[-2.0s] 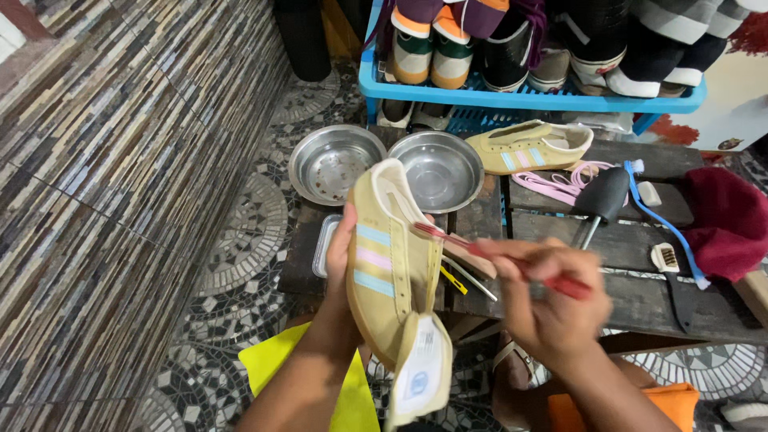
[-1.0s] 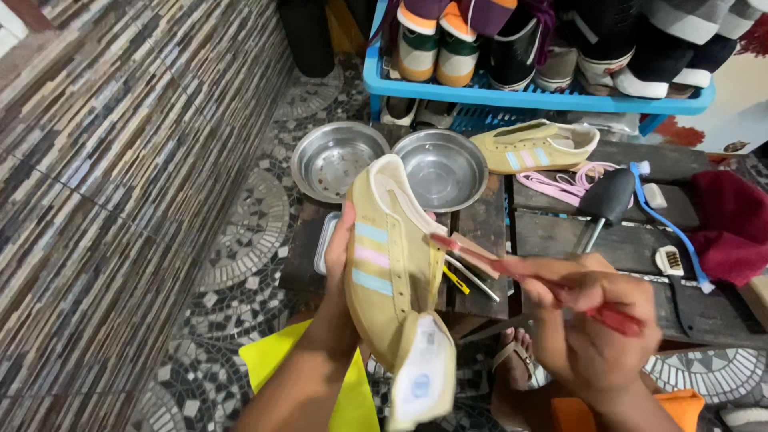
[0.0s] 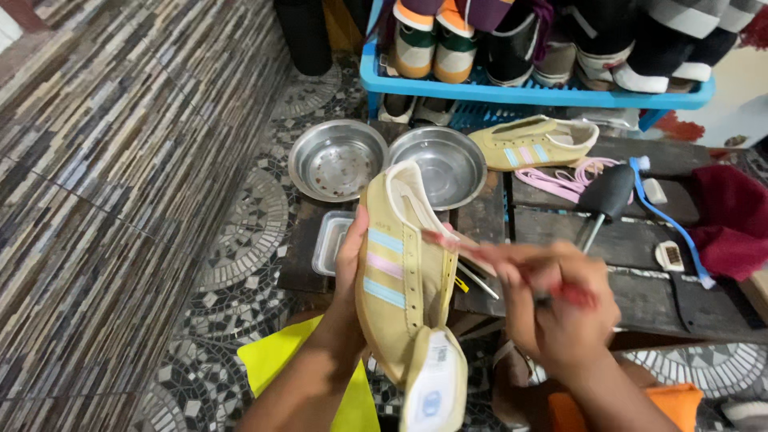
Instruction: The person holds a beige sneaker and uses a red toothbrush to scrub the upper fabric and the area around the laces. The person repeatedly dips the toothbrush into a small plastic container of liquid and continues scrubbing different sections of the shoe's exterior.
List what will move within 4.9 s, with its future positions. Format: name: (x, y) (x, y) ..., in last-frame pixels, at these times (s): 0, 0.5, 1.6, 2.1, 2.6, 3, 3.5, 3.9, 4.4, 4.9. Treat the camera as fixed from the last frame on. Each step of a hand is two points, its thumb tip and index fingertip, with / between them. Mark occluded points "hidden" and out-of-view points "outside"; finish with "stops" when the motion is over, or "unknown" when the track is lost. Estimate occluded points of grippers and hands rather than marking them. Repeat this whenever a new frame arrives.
red toothbrush: (506, 265) (512, 261) (524, 274) (534, 236) (532, 236) (523, 248) (499, 253) (484, 246) (489, 229) (488, 220)
left hand: (364, 202)/(440, 220) (374, 207)/(442, 210) (342, 205)/(421, 207) (348, 202)/(429, 211) (364, 206)/(449, 233) (360, 206)/(434, 223) (371, 210)/(433, 220) (383, 209)/(438, 208) (377, 212)/(443, 213) (380, 210)/(436, 205)
right hand: (511, 268)/(541, 289) (517, 260)/(548, 283) (530, 275)/(568, 289) (558, 231)/(591, 237) (545, 235)/(577, 234) (532, 243)/(564, 249) (494, 253)/(528, 265) (481, 246)/(507, 260) (490, 229)/(516, 248) (496, 219)/(515, 233)

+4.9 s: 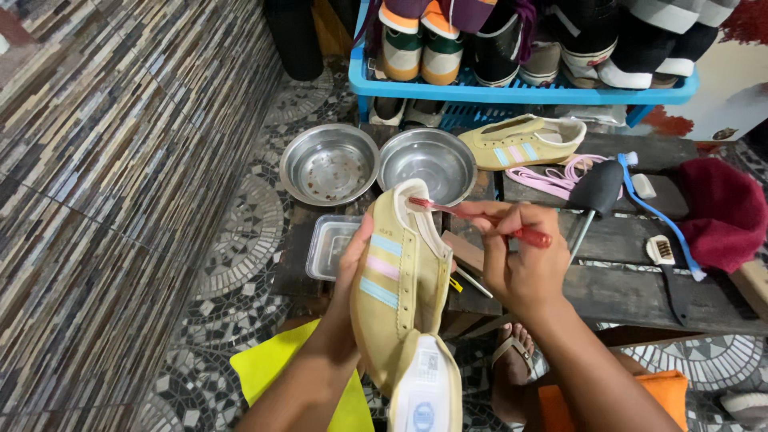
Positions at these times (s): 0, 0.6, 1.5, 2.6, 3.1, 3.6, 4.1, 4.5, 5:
red toothbrush: (479, 220) (478, 224) (504, 214) (514, 235) (520, 239) (510, 227) (517, 226) (522, 229) (512, 232)
left hand: (373, 212)/(428, 206) (376, 220)/(430, 219) (379, 224)/(432, 222) (346, 213)/(429, 222) (343, 212)/(415, 200) (347, 212)/(428, 215) (348, 213)/(432, 233) (347, 221)/(423, 222) (349, 225)/(417, 214)
right hand: (486, 218)/(506, 232) (478, 224)/(506, 236) (504, 209)/(535, 220) (528, 231)/(559, 237) (529, 238)/(562, 237) (530, 224)/(560, 226) (547, 214)/(570, 216) (549, 219)/(567, 199) (533, 217)/(549, 201)

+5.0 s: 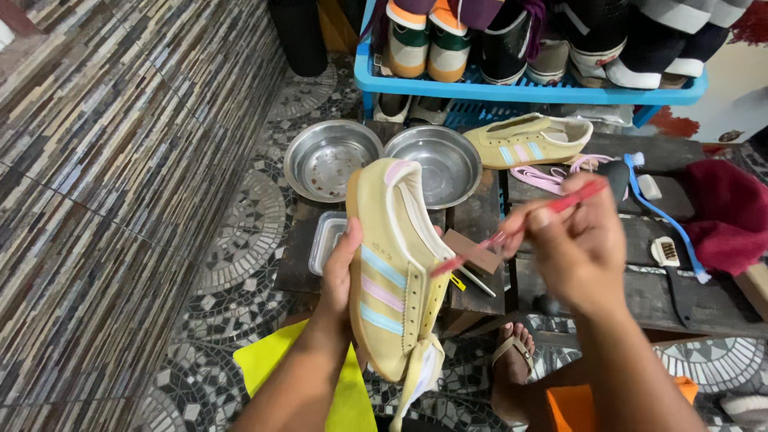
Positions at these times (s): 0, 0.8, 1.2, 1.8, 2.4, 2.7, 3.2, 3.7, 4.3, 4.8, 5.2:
beige sneaker with blue and pink stripes: (397, 281) (403, 285) (399, 281) (410, 292) (400, 287) (393, 279) (396, 276) (391, 286) (398, 283) (385, 279) (371, 277)
red toothbrush: (516, 229) (525, 221) (520, 221) (524, 218) (483, 241) (473, 236) (450, 246) (469, 273) (469, 240) (542, 252) (549, 208)
left hand: (352, 221)/(420, 210) (360, 214)/(450, 238) (359, 208)/(423, 205) (395, 221)/(444, 216) (380, 211)/(439, 214) (377, 201)/(436, 205) (367, 207)/(428, 216) (367, 205)/(426, 224) (378, 206)/(423, 205) (355, 209)/(421, 213) (341, 212)/(399, 200)
right hand: (537, 214)/(554, 198) (551, 210)/(579, 206) (535, 212)/(565, 211) (536, 210)/(571, 205) (464, 243)/(501, 244) (456, 235)/(491, 257) (447, 251)/(446, 242) (467, 288)/(487, 289) (462, 242)/(488, 250) (557, 245)/(595, 256) (579, 200)/(602, 213)

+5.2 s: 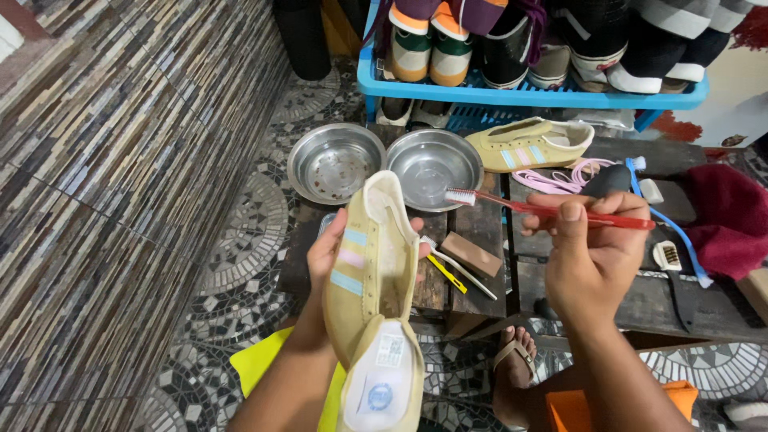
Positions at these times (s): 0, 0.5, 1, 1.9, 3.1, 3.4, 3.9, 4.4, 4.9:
beige sneaker with blue and pink stripes: (372, 280) (316, 289) (307, 283) (320, 285) (326, 281) (314, 277) (317, 277) (316, 275) (300, 264)
red toothbrush: (548, 211) (459, 224) (429, 247) (410, 248) (417, 247) (416, 234) (418, 239) (413, 230) (421, 261)
left hand: (342, 215)/(400, 203) (275, 225)/(339, 217) (271, 216)/(302, 202) (294, 213)/(324, 211) (303, 210)/(335, 206) (273, 211)/(307, 202) (275, 214)/(326, 203) (272, 214)/(313, 193) (246, 218)/(288, 192)
right hand: (578, 203)/(601, 216) (475, 223)/(469, 225) (437, 251)/(440, 241) (426, 254)/(426, 247) (426, 254)/(424, 249) (438, 244)/(436, 239) (441, 252)/(446, 257) (443, 253)/(443, 255) (441, 264)/(457, 282)

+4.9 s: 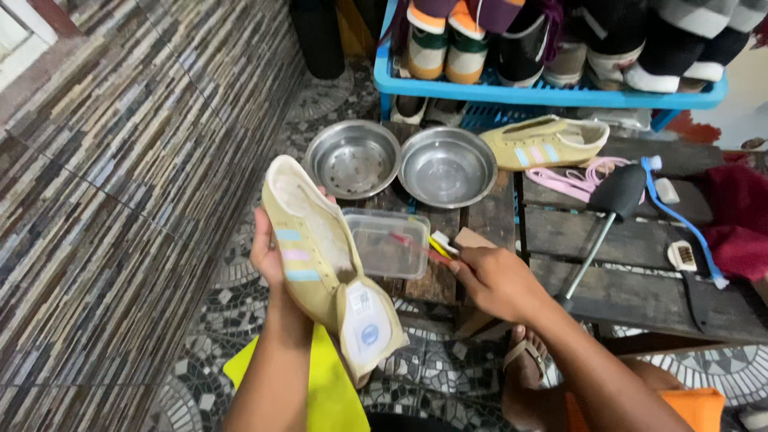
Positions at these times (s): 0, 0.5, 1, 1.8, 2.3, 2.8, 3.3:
beige sneaker with blue and pink stripes: (317, 256) (328, 260) (326, 263) (338, 262) (341, 262) (344, 262) (347, 261)
red toothbrush: (434, 256) (432, 244) (435, 244) (432, 241) (437, 241) (440, 233) (437, 247)
left hand: (267, 209)/(306, 185) (275, 206)/(330, 190) (270, 210)/(330, 190) (280, 213)/(342, 188) (282, 212)/(348, 190) (293, 208)/(353, 190) (294, 211)/(352, 193)
right hand: (454, 258)/(469, 277) (459, 257)/(469, 292) (457, 261)/(470, 300) (454, 255)/(451, 275) (460, 259)/(459, 288) (458, 254)/(445, 276) (452, 269)/(453, 285)

